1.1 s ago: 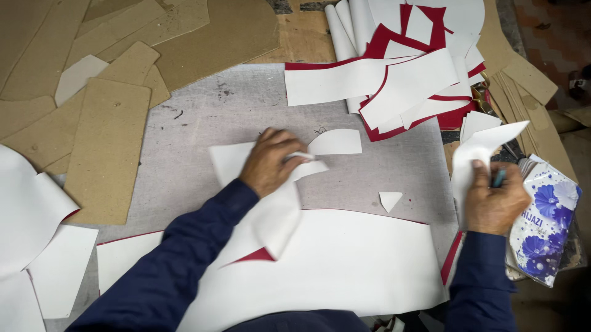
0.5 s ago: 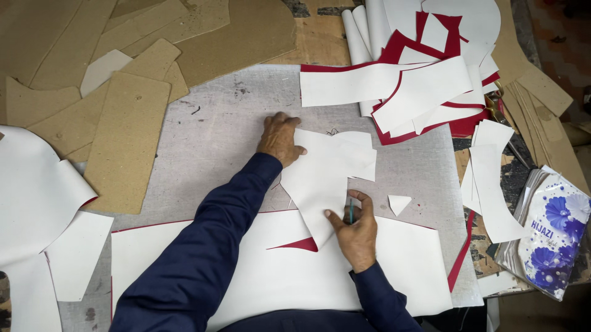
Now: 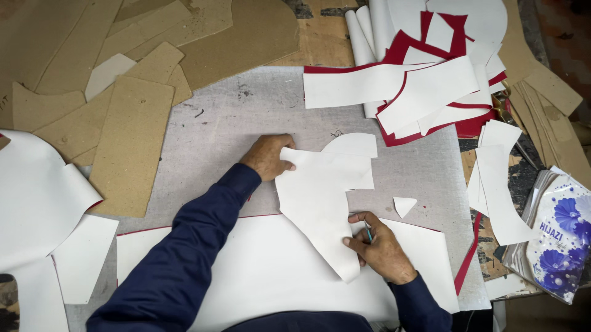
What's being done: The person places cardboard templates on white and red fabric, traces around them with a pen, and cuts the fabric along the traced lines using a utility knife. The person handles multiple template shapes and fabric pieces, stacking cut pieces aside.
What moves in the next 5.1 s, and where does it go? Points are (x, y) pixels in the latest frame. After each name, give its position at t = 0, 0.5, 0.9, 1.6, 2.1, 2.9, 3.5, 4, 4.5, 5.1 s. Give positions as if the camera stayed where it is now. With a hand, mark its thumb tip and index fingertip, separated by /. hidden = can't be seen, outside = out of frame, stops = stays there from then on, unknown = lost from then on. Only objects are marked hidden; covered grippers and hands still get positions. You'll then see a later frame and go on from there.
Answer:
angular white fabric piece: (319, 198) (316, 219) (318, 215) (325, 214) (319, 221) (322, 230) (247, 174) stops
stack of white fabric cutouts: (487, 184) (487, 184) (487, 184) (487, 184) (487, 184) (487, 184) (487, 184) (487, 171) (479, 166) outside
teal utility knife: (368, 235) (333, 186) (410, 185) (280, 182) (308, 207) (359, 251) (471, 210) hidden hidden outside
left hand: (295, 170)/(293, 153) (293, 216)/(265, 160) (293, 220)/(259, 159) (270, 165)/(269, 151) (287, 203)/(287, 191) (304, 220)/(303, 198) (227, 189)/(205, 170) (222, 193)/(203, 169) (232, 178)/(212, 160) (230, 175)/(213, 159)
right hand: (346, 241)/(350, 224) (294, 199)/(280, 190) (395, 187)/(379, 180) (276, 175)/(277, 162) (315, 177)/(323, 155) (330, 257)/(354, 229) (447, 206)/(480, 198) (473, 181)/(527, 171) (469, 175)/(509, 171) outside

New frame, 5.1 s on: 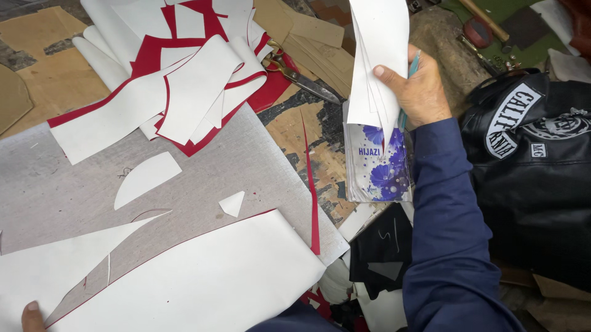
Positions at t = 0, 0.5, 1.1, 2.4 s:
stack of white fabric cutouts: (379, 60) (326, 119) stops
teal utility knife: (413, 72) (392, 174) (368, 295) (530, 176)
blue floral notebook: (379, 155) (379, 155) (379, 155) (492, 132)
left hand: (31, 280)/outside (19, 290)/outside (11, 295)/outside unknown
right hand: (376, 71)/(381, 58) (317, 239)/(330, 220) (353, 298)/(335, 259) (495, 168)/(498, 154)

